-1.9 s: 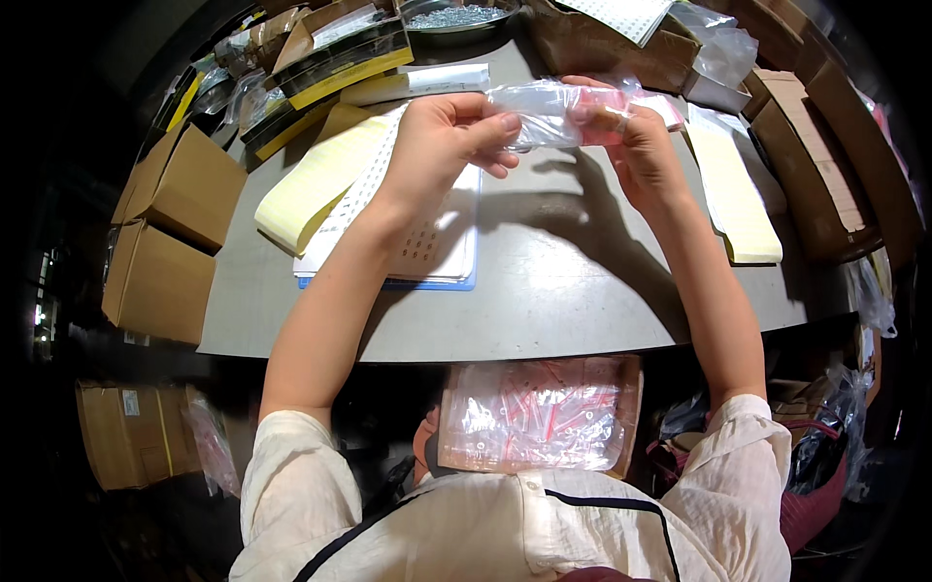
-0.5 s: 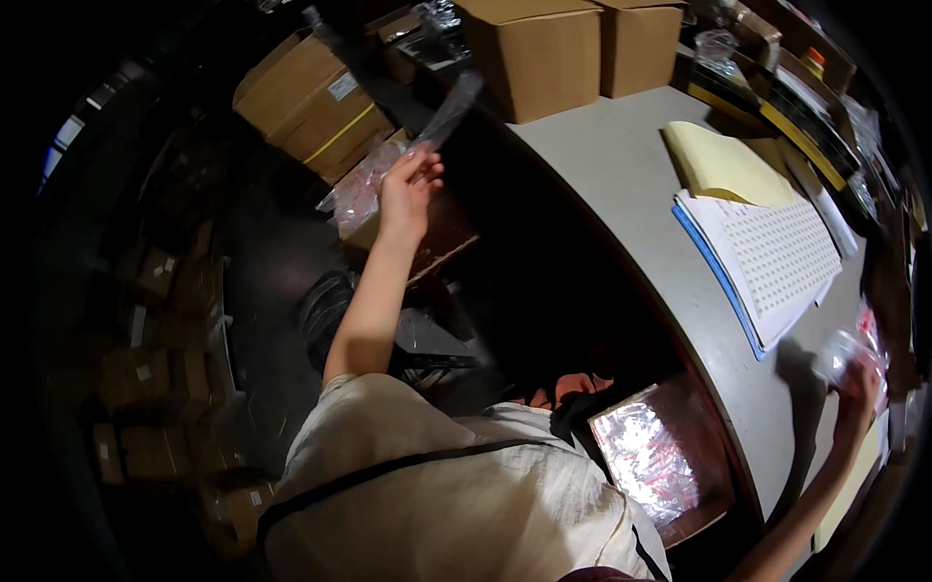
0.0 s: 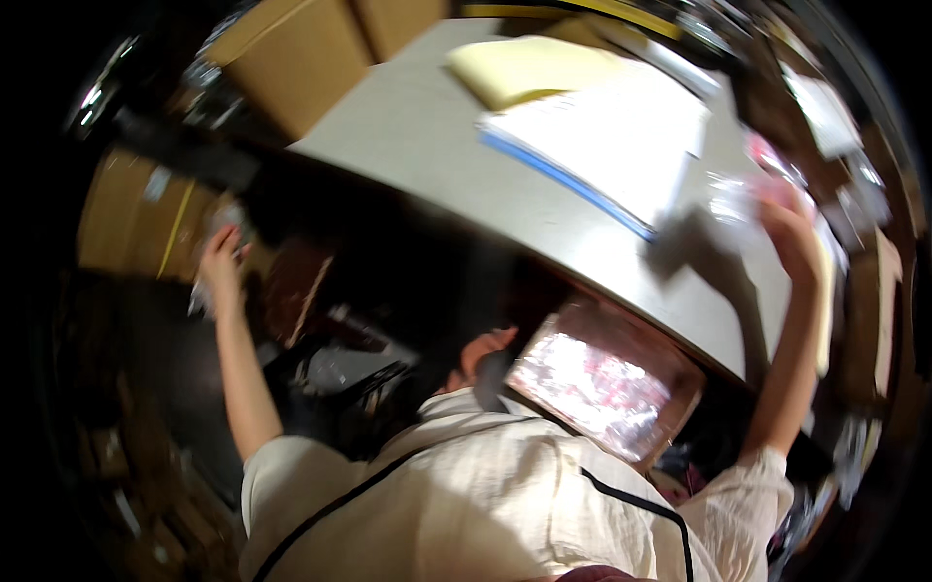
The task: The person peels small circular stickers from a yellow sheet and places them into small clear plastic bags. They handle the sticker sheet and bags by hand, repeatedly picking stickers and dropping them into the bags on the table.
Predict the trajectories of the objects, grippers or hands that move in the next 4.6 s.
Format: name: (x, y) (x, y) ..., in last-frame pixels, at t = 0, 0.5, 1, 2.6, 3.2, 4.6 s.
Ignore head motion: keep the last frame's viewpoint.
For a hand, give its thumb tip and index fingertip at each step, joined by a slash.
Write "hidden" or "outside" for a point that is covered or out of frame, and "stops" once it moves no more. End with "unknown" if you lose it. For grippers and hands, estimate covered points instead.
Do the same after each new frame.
stack of clear zip bags with red seals: (743, 201) (707, 202) (783, 247) (749, 223) (764, 231) (764, 231)
yellow-backed sheet of number stickers: (626, 134) (626, 134) (626, 134) (626, 134) (626, 134) (733, 119)
small clear zip bag: hidden hidden hidden (756, 297) (740, 309) hidden
left hand: (232, 233)/(232, 225) (423, 83)/(420, 33) (724, 218)/(758, 185) (704, 328)/(734, 314) (728, 244)/(750, 213) (749, 57)/(740, 55)
right hand: (758, 212)/(747, 192) (692, 223)/(705, 166) (749, 274)/(766, 247) (757, 335)/(755, 331) (745, 319)/(758, 315) (686, 164)/(770, 80)

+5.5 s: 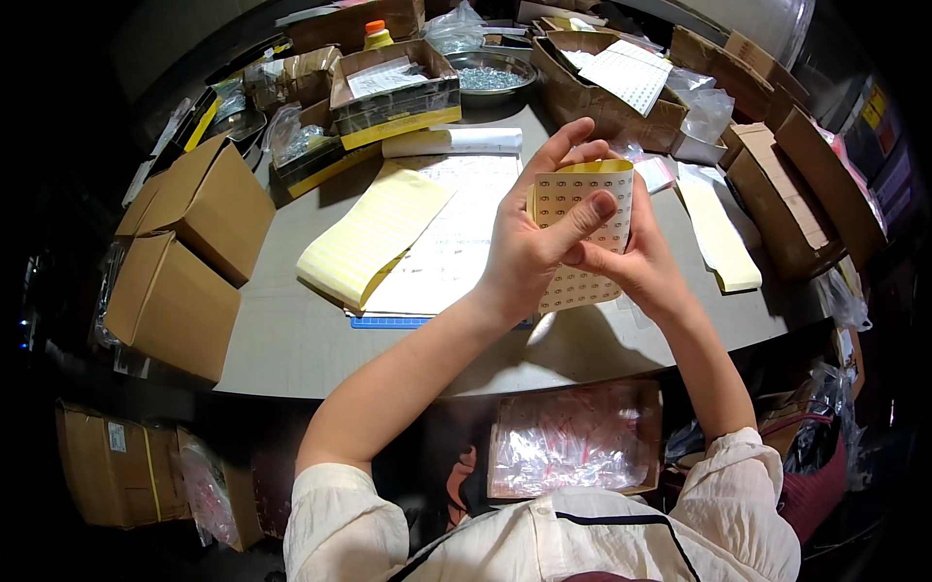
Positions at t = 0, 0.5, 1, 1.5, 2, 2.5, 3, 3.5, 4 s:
yellow-backed sheet of number stickers: (581, 230) (583, 234) (611, 252) (617, 350) (610, 361) (621, 371) (623, 370) (621, 297) (592, 333)
left hand: (612, 198)/(584, 127) (610, 204)/(602, 136) (591, 192)/(599, 154) (604, 310)/(592, 307) (612, 326)/(600, 325) (611, 346)/(603, 346) (618, 339)/(613, 341) (574, 228)/(575, 235) (559, 273)/(556, 276)
right hand: (570, 247)/(596, 157) (560, 271)/(601, 154) (630, 246)/(622, 224) (644, 324)/(646, 308) (646, 342)/(648, 327) (650, 305)/(655, 300) (633, 278)/(633, 264) (658, 331)/(651, 299) (668, 365)/(658, 347)

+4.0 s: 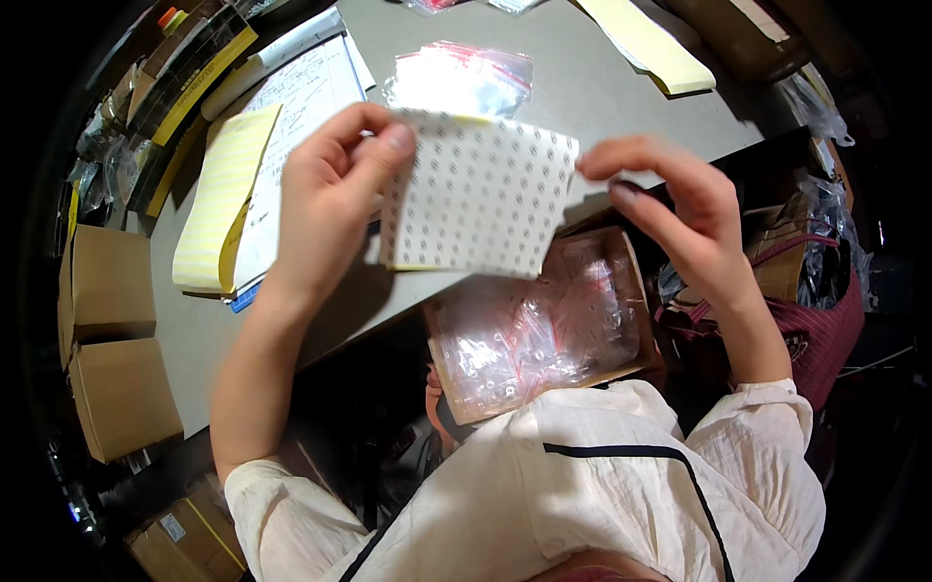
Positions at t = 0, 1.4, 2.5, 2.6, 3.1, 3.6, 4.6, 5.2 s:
yellow-backed sheet of number stickers: (478, 194) (498, 255) (495, 269) (492, 281) (493, 298) (502, 277) (506, 278) (484, 239)
small clear zip bag: hidden (505, 95) (575, 196) (581, 216) hidden hidden hidden hidden
small clear zip bag: hidden hidden (516, 124) (516, 124) (554, 163) (582, 199) hidden hidden
left hand: (405, 134)/(411, 140) (458, 185)/(451, 204) (467, 199)/(457, 213) (468, 206)/(457, 220) (476, 226)/(465, 239) (467, 202)/(466, 202) (471, 191)/(471, 204) (429, 158)/(432, 166)
right hand: (616, 204)/(592, 182) (516, 65)/(519, 70) (582, 180)/(606, 157) (566, 178)/(585, 158) (577, 156)/(571, 140) (582, 193)/(607, 155) (530, 129)/(534, 118) (582, 212)/(584, 181)

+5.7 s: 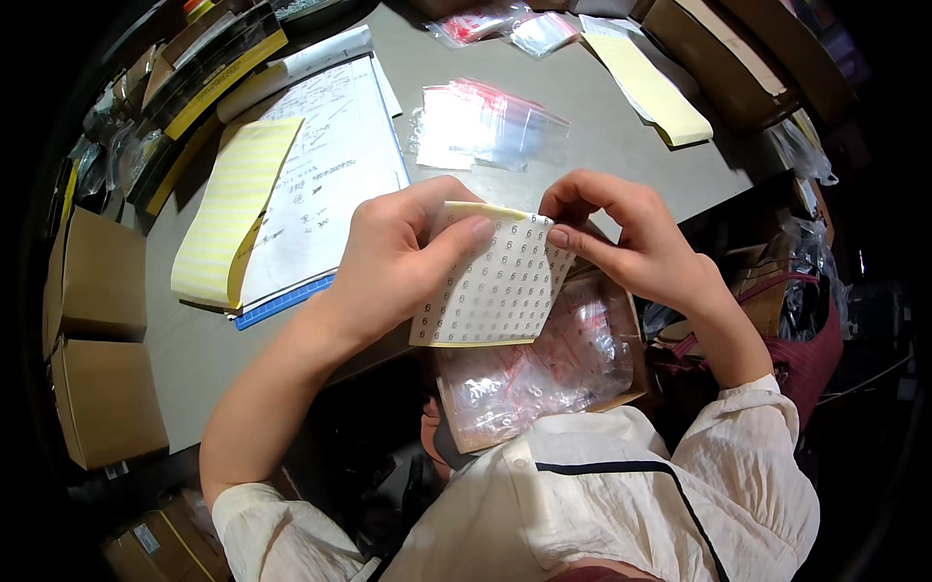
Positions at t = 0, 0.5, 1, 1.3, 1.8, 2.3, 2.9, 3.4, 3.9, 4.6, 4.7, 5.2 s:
yellow-backed sheet of number stickers: (492, 279) (486, 284) (489, 279) (489, 280) (487, 275) (472, 254) (463, 272) (479, 263) (481, 260) (487, 273) (482, 268) (476, 250)
small clear zip bag: (546, 143) (546, 143) (549, 145) (564, 157) (577, 169) (590, 314) hidden hidden hidden hidden hidden hidden
left hand: (484, 233)/(481, 228) (476, 229)/(468, 228) (473, 223)/(463, 227) (474, 224)/(462, 227) (472, 219)/(463, 220) (448, 192)/(444, 193) (463, 209)/(455, 212) (465, 206)/(457, 212) (467, 202)/(461, 206) (465, 215)/(460, 211) (467, 215)/(463, 211) (454, 188)/(456, 190)
right hand: (555, 237)/(553, 217) (546, 236)/(537, 213) (553, 136)/(560, 132) (563, 144)/(571, 134) (583, 144)/(598, 121) (595, 258)/(594, 222) (560, 223)/(550, 210) (595, 128)/(608, 119) (573, 129)/(584, 105) (590, 239)/(585, 216) (574, 240)/(577, 222) (566, 118)/(563, 107)

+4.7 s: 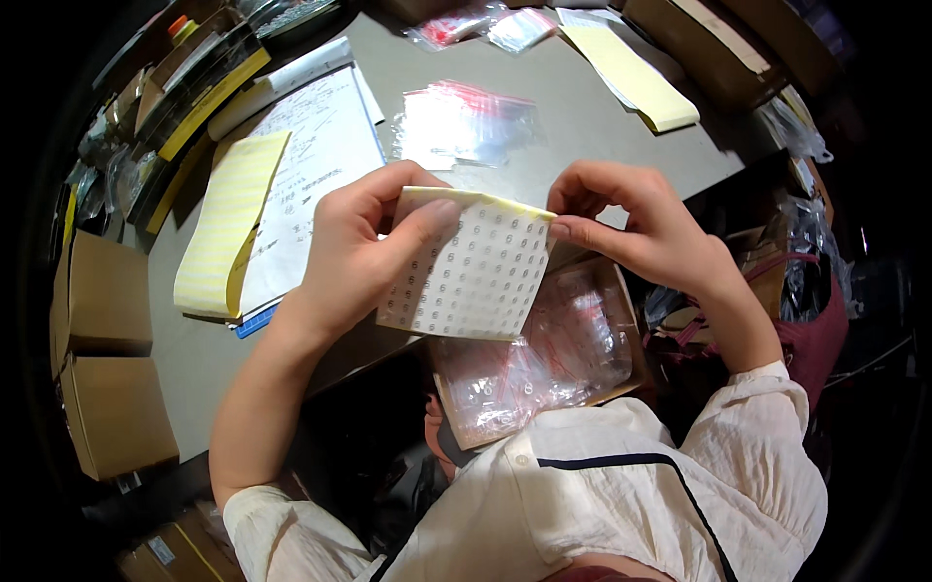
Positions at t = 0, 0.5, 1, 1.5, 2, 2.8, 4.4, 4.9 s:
yellow-backed sheet of number stickers: (469, 265) (463, 247) (458, 232) (477, 236) (494, 242) (474, 273) (486, 251) (477, 267)
small clear zip bag: hidden (535, 124) (574, 189) hidden hidden hidden hidden hidden
left hand: (450, 214)/(448, 211) (437, 189)/(441, 190) (424, 174)/(426, 181) (450, 186)/(448, 177) (449, 210)/(443, 209) (449, 218)/(446, 208) (440, 207)/(439, 198) (442, 217)/(439, 216)
right hand: (559, 232)/(562, 214) (548, 113)/(545, 102) (595, 188)/(587, 165) (529, 227)/(516, 161) (544, 209)/(534, 154) (516, 216)/(513, 196) (528, 135)/(534, 117) (506, 212)/(484, 187)

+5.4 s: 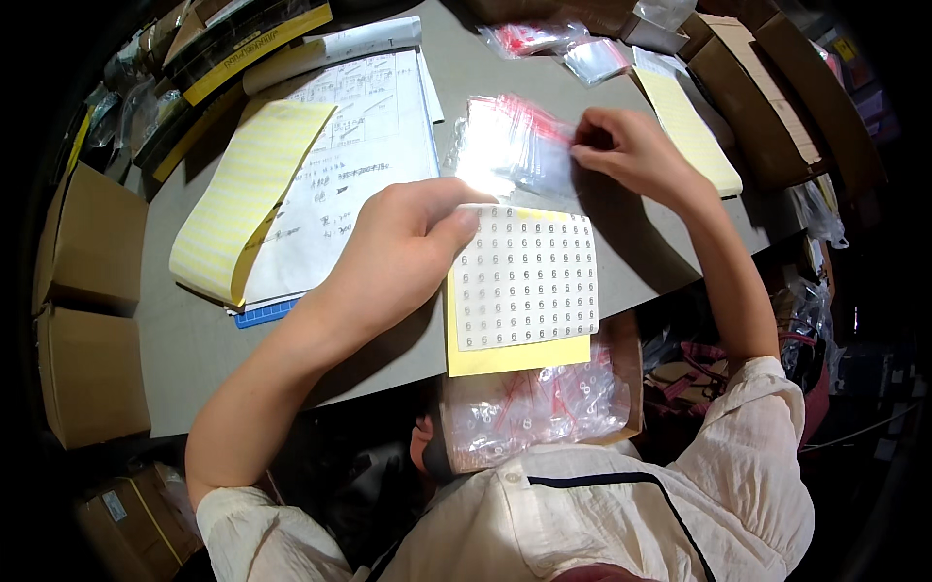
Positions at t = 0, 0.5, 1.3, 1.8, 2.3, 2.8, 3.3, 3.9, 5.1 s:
yellow-backed sheet of number stickers: (524, 287) (534, 288) (538, 300) (534, 299) (537, 296) (542, 300) (547, 306) (568, 307) (576, 310)
small clear zip bag: hidden hidden hidden (591, 179) (590, 176) (598, 170) (612, 172) (640, 175) hidden
small clear zip bag: hidden hidden hidden hidden hidden hidden hidden (577, 140) (592, 153)
left hand: (479, 220)/(490, 208) (488, 221)/(486, 220) (503, 222)/(481, 236) (495, 216)/(482, 243) (493, 218)/(485, 230) (499, 221)/(486, 230) (505, 223)/(502, 237) (505, 224)/(508, 249) (511, 232)/(505, 266)
right hand: (580, 154)/(591, 146) (588, 148)/(589, 136) (549, 234)/(545, 205) (593, 158)/(595, 155) (579, 156)/(579, 144) (614, 167)/(638, 149) (534, 230)/(529, 201) (532, 243)/(536, 216) (587, 145)/(598, 142)

